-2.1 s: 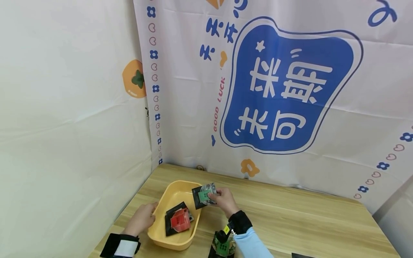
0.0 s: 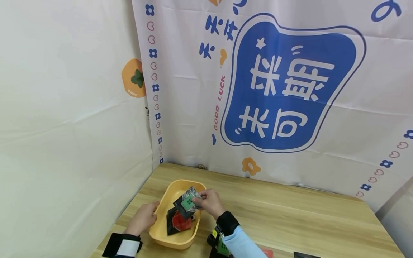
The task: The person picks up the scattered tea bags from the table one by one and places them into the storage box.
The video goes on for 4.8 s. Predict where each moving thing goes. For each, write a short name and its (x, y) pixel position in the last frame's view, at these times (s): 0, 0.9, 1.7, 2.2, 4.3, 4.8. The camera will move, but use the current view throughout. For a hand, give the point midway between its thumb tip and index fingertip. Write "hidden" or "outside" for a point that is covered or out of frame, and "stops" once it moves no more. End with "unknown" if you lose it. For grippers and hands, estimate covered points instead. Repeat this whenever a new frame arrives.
green and black tea bag: (187, 203) (181, 216) stops
right hand: (188, 199) (192, 197) (257, 228) (290, 250) outside outside

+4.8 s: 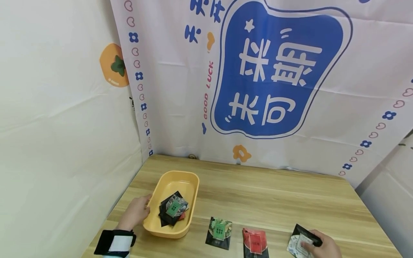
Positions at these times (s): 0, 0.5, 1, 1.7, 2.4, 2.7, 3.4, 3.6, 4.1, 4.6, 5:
white and black tea bag: (303, 242) (294, 237) (284, 231) (271, 225) (261, 221) (258, 218) (249, 210) (246, 209) (238, 206) (231, 204) (226, 203)
right hand: (294, 239) (288, 228) (280, 222) (267, 217) (257, 212) (254, 208) (247, 202) (243, 200) (236, 198) (228, 197) (223, 196)

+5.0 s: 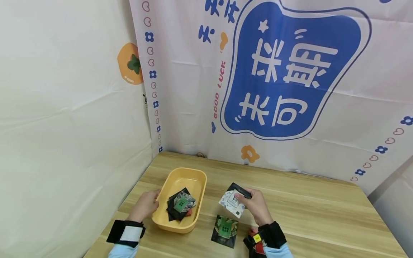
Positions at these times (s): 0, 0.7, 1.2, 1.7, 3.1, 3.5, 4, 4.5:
white and black tea bag: (235, 200) (223, 195) (216, 194) (212, 192) (198, 192) (194, 193) (190, 197) (181, 213)
right hand: (230, 195) (218, 190) (212, 188) (207, 187) (194, 186) (189, 188) (184, 190) (181, 191)

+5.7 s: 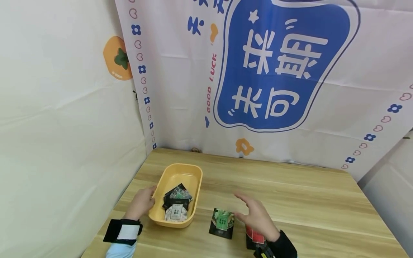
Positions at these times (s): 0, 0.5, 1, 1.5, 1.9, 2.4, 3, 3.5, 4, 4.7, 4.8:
red and black tea bag: (256, 237) (256, 237) (258, 235) (258, 234) (258, 234) (255, 228) (250, 215) (244, 211) (237, 212) (229, 204) (228, 204)
right hand: (228, 203) (247, 219) (246, 229) (248, 228) (250, 228) (250, 222) (249, 211) (242, 204) (236, 204) (229, 198) (228, 197)

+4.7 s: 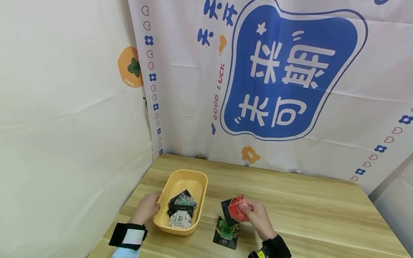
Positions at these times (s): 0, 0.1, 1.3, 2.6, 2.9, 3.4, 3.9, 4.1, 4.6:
red and black tea bag: (235, 210) (234, 210) (221, 203) (211, 199) (208, 199) (199, 198) (194, 196) (192, 196) (188, 196)
right hand: (235, 205) (234, 204) (222, 197) (210, 193) (206, 193) (196, 193) (191, 191) (188, 191) (185, 191)

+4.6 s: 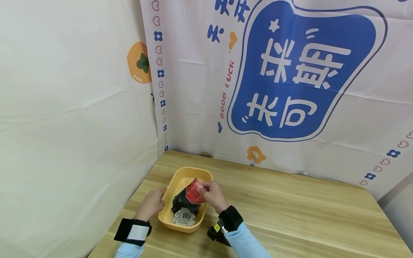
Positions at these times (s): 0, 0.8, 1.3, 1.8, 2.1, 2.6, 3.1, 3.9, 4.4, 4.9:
red and black tea bag: (194, 194) (191, 210) stops
green and black tea bag: (230, 232) (230, 232) (230, 232) (230, 232) (230, 232) (231, 231) (231, 230) (232, 225) (235, 213) (233, 207)
right hand: (191, 189) (191, 186) (216, 188) (226, 202) (226, 210) (226, 220) (225, 224) (228, 223) (232, 212) (230, 206)

